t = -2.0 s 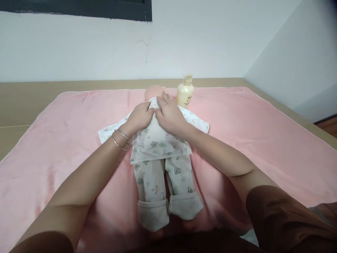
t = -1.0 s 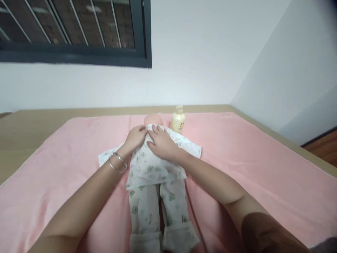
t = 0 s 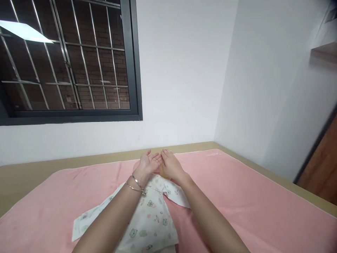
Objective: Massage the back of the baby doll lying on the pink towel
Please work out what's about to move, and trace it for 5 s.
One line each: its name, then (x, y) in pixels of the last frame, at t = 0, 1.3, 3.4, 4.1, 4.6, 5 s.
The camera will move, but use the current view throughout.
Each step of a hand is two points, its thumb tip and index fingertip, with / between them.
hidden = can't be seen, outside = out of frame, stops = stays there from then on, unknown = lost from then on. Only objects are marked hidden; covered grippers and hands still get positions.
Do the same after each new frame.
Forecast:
baby doll in white patterned pajamas: (149, 226) (149, 226) (149, 226) (149, 226) (149, 226) (148, 235)
left hand: (152, 151)/(159, 153) (154, 152)/(162, 151) (100, 174)/(132, 167) unknown
right hand: (162, 163)/(161, 151) (163, 164)/(162, 152) outside/(106, 210) outside/(107, 223) (123, 220)/(123, 193) (141, 194)/(143, 179)

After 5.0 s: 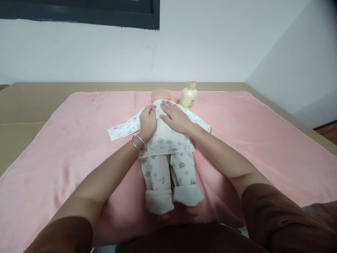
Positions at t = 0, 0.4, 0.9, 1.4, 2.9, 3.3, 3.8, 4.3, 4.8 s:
left hand: (152, 109)/(157, 107) (152, 106)/(158, 107) (157, 108)/(161, 108) (161, 114)/(162, 116) (159, 108)/(158, 111) (160, 110)/(160, 112) (158, 111)/(159, 113) (159, 112)/(161, 113) (160, 113)/(158, 109)
right hand: (159, 117)/(159, 106) (161, 116)/(155, 110) (163, 111)/(162, 101) (165, 110)/(168, 108) (165, 114)/(166, 109) (165, 113)/(170, 112) (165, 110)/(170, 113) (165, 111)/(166, 108) (164, 112)/(165, 109)

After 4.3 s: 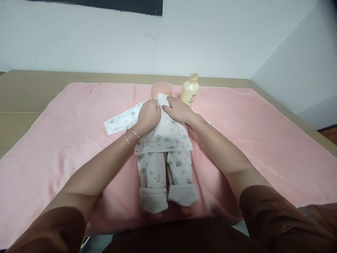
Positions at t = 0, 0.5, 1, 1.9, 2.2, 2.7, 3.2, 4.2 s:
baby doll in white patterned pajamas: (164, 141) (163, 141) (163, 141) (162, 141) (163, 140) (169, 137) (192, 113) (192, 113)
left hand: (158, 106)/(160, 107) (159, 107)/(157, 103) (156, 105)/(156, 101) (155, 107)/(155, 106) (152, 105)/(154, 100) (153, 99)/(153, 96) (174, 35)/(193, 38) (177, 56)/(182, 63)
right hand: (163, 105)/(165, 102) (163, 106)/(164, 103) (163, 104)/(164, 101) (164, 105)/(166, 103) (159, 106)/(157, 98) (165, 101)/(161, 96) (186, 84)/(183, 68) (186, 84)/(182, 69)

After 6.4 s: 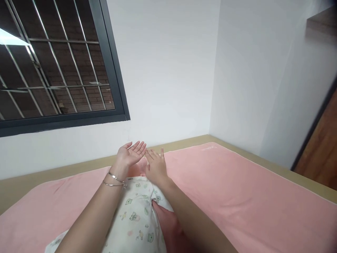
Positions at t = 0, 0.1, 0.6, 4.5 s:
left hand: (134, 144)/(139, 141) (135, 146)/(139, 143) (140, 152)/(144, 150) unknown

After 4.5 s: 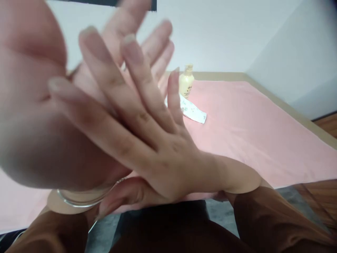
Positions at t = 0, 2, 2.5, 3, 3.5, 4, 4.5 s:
baby doll in white patterned pajamas: (149, 129) (149, 129) (149, 129) (149, 129) (159, 133) (161, 129) (161, 128)

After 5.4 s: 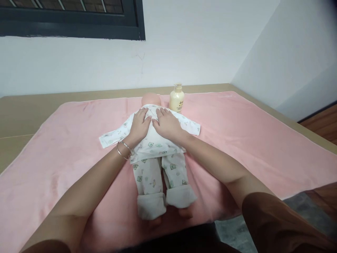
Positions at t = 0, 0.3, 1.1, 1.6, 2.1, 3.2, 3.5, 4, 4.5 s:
left hand: (150, 117)/(149, 109) (152, 119)/(147, 111) (149, 118)/(146, 111) (151, 118)/(146, 111) (147, 113)/(149, 115) (144, 115)/(146, 114) (145, 119)/(147, 121) (148, 116)/(148, 115) (147, 116)/(149, 116)

